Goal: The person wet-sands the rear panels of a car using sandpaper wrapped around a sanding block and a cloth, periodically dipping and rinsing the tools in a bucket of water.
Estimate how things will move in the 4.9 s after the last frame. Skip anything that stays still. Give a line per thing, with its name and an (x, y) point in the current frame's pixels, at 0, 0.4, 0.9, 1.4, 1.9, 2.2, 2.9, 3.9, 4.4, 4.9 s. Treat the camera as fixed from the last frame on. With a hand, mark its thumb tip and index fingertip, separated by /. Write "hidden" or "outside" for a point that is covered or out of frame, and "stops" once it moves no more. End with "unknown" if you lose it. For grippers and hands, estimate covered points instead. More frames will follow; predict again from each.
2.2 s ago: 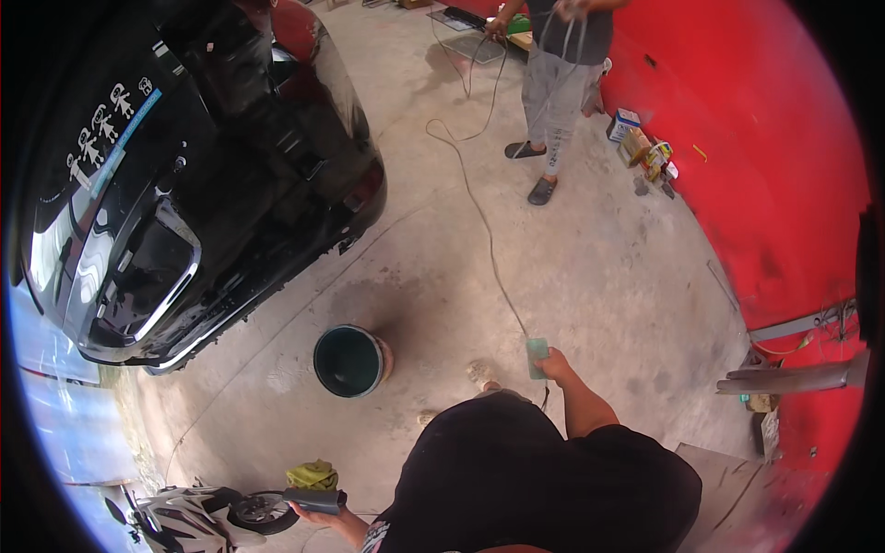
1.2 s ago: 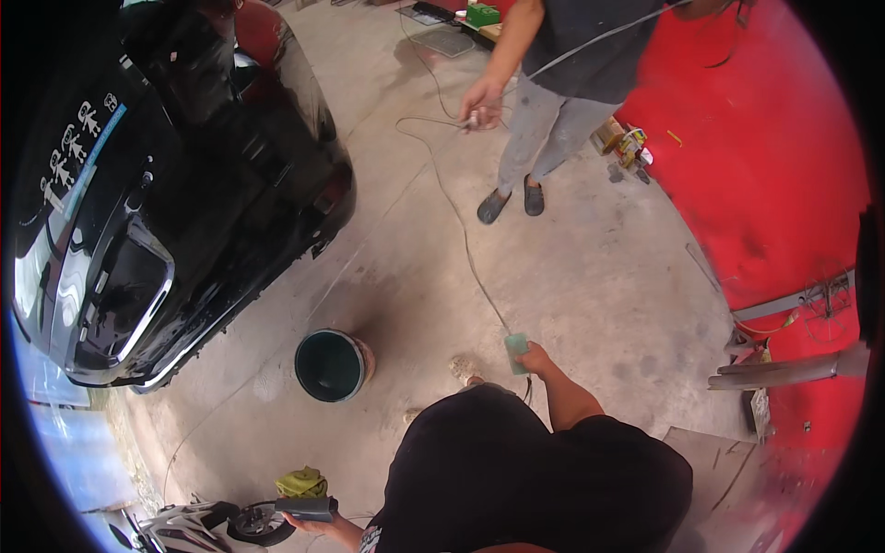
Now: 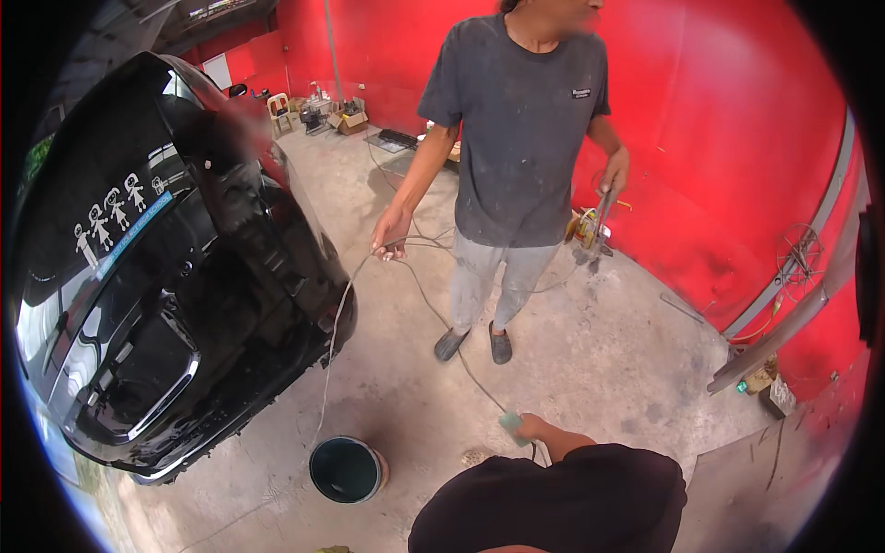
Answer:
pale green sanding sponge: (513, 426) (515, 427) (516, 418) (514, 404) (501, 412) (495, 402) (466, 381) (390, 393) (378, 416) (355, 441)
yellow-green cloth: (332, 550) outside outside outside outside outside outside outside outside outside
left hand: (309, 552)/(310, 537) outside/(312, 541) outside outside outside outside outside outside outside outside
right hand: (511, 430)/(517, 420) (512, 432)/(518, 422) (514, 424)/(518, 413) (514, 413)/(514, 406) (381, 405)/(376, 398) (405, 416)/(400, 409) (474, 396)/(473, 391) (389, 396)/(382, 392) (381, 422)/(374, 412) (358, 431)/(355, 427)

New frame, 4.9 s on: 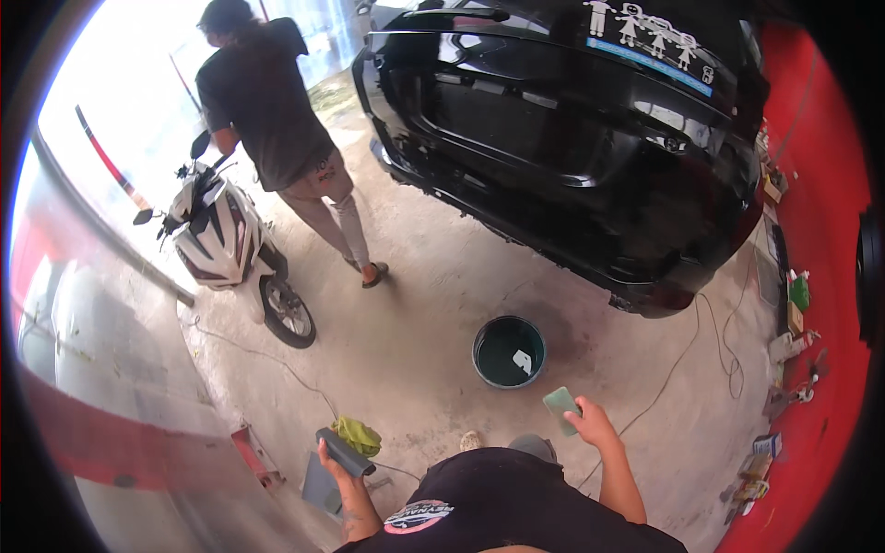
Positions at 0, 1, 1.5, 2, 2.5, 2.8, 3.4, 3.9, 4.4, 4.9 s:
pale green sanding sponge: (563, 409) (619, 305) (693, 235) (496, 248) (632, 279) (664, 259) (533, 281) (536, 351) (527, 355) (517, 359)
sanding block wrapped in dark gray sandpaper: (346, 453) (373, 394) (356, 314) (381, 270) (469, 294) (477, 293) (471, 292) (517, 306) (537, 330) (533, 323)
yellow-green cloth: (357, 437) (389, 375) (376, 304) (401, 265) (485, 289) (493, 283) (485, 278) (528, 299) (543, 315) (536, 303)
left hand: (320, 436)/(332, 427) (349, 377)/(357, 368) (343, 288)/(357, 282) (373, 248)/(389, 246) (461, 278)/(474, 274) (468, 276)/(481, 271) (460, 278)/(472, 269) (514, 290)/(519, 288) (542, 315)/(542, 313) (528, 309)/(532, 300)
right hand: (576, 412)/(578, 405) (614, 311)/(617, 305) (683, 249)/(699, 248) (508, 260)/(509, 244) (632, 290)/(652, 285) (684, 244)/(697, 242) (529, 290)/(536, 273) (538, 356)/(539, 343) (544, 334)/(545, 328) (550, 321)/(532, 323)

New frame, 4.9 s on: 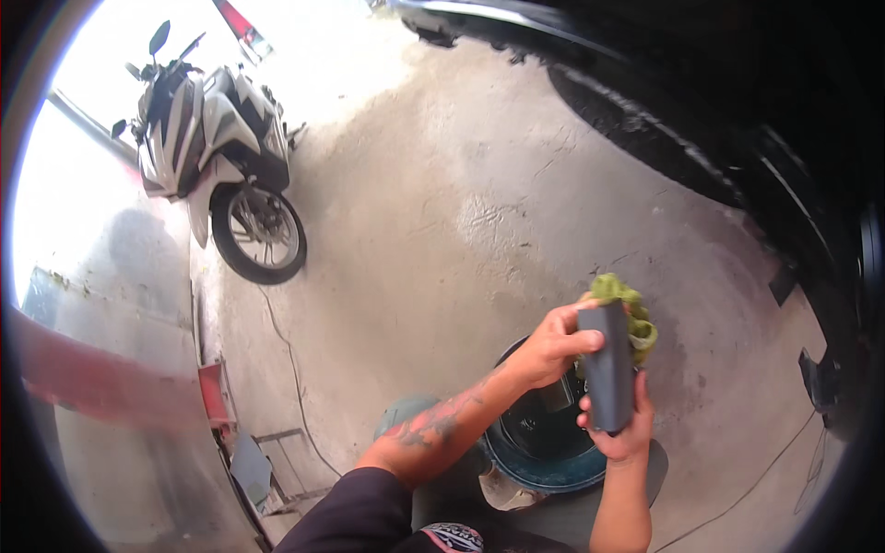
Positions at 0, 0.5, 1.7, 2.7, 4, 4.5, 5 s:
sanding block wrapped in dark gray sandpaper: (606, 366) (597, 376) (601, 397) (581, 379) (591, 380) stops
yellow-green cloth: (631, 315) (592, 290) (565, 401) (532, 389) (528, 419) (528, 422) (532, 436)
left hand: (603, 331)/(622, 302) (553, 337)/(617, 304) (598, 394)/(595, 348) (555, 382)/(558, 361) (559, 402)/(552, 391) stops
right hand: (647, 367)/(603, 359) (652, 382)/(585, 383) (600, 393)/(612, 368) (578, 389)/(591, 364) (585, 395)/(600, 371) stops

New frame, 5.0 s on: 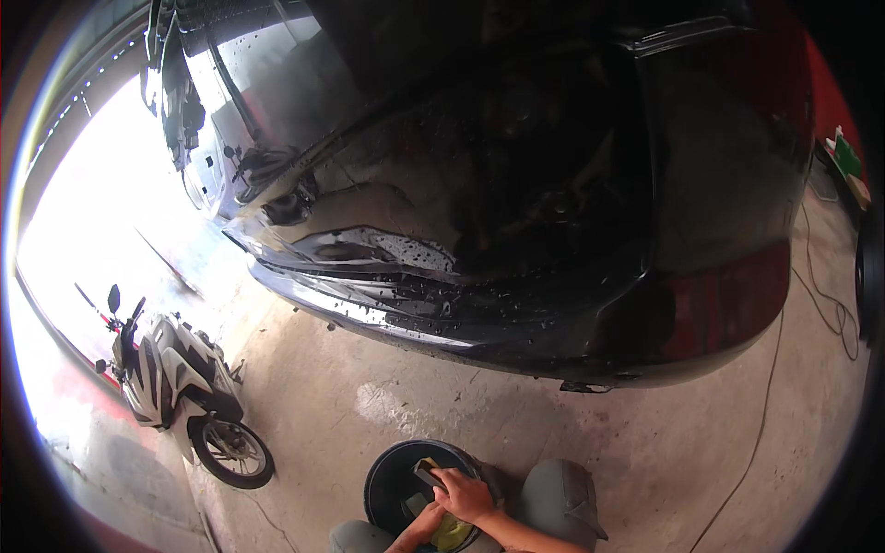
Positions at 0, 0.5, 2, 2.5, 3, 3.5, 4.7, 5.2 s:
sanding block wrapped in dark gray sandpaper: (431, 476) (431, 475) (438, 452) (442, 444) (444, 447) (447, 445) (433, 435) (402, 427)
yellow-green cloth: (449, 531) (451, 533) hidden (500, 497) (399, 477) (394, 468) (383, 374) (389, 375)
dark teal water bucket: (425, 498) (425, 498) (425, 498) (425, 498) (425, 498) (446, 488) (402, 407) (409, 405)
left hand: (446, 499)/(454, 497) (451, 502)/(456, 500) (489, 489)/(480, 474) (508, 472)/(500, 453) (406, 463)/(395, 451) (392, 451)/(402, 453) (380, 347)/(398, 357) (385, 351)/(397, 358)
right hand: (434, 486)/(434, 467) (434, 487)/(436, 467) (439, 460)/(437, 436) (450, 453)/(439, 426) (455, 456)/(439, 435) (458, 454)/(443, 435) (429, 431)/(452, 421) (396, 437)/(410, 421)

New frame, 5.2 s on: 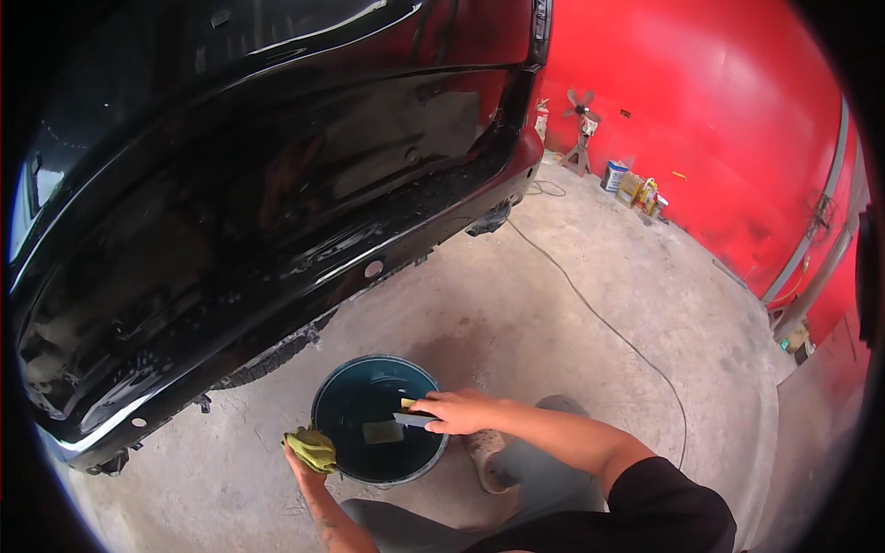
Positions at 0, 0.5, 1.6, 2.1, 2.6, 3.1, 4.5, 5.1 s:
sanding block wrapped in dark gray sandpaper: (418, 415) (385, 406) hidden hidden (376, 406) (365, 427) (213, 205) (64, 153)
yellow-green cloth: (312, 449) (326, 438) (364, 409) (372, 424) (359, 436) (337, 440) (94, 400) (88, 394)
left hand: (283, 433)/(301, 426) (326, 425)/(315, 415) (363, 401)/(355, 396) (363, 404)/(355, 399) (366, 435)/(351, 428) (341, 442)/(325, 429) (103, 401)/(85, 386) (94, 395)/(75, 384)
right hand: (429, 423)/(414, 405) (393, 408)/(384, 394) (382, 416)/(379, 409) (376, 422)/(373, 416) (369, 407)/(358, 388) (364, 434)/(359, 427) (206, 240)/(194, 169) (88, 158)/(49, 155)

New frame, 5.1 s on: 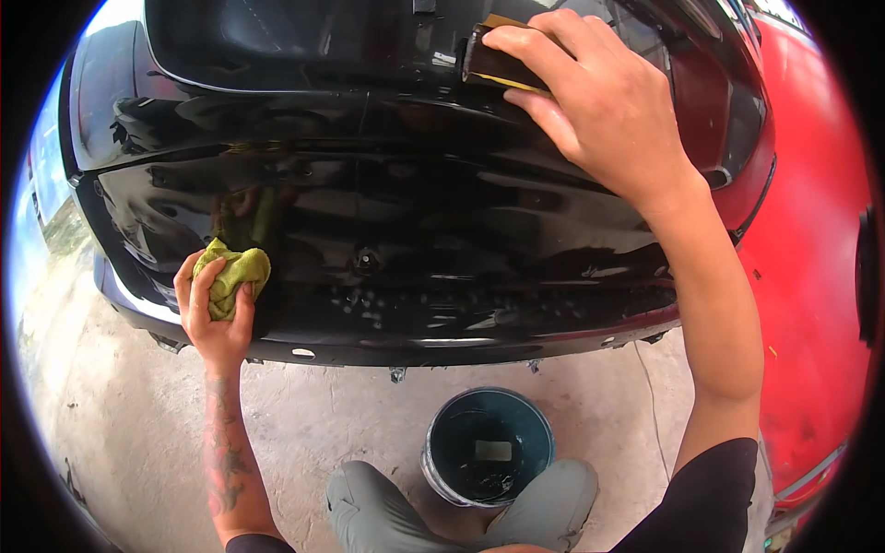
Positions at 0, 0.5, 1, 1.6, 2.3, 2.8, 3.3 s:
right hand: (531, 96)/(507, 38) (517, 86)/(495, 34) (522, 79)/(507, 30) (511, 73)/(487, 27) (506, 76)/(482, 30) unknown

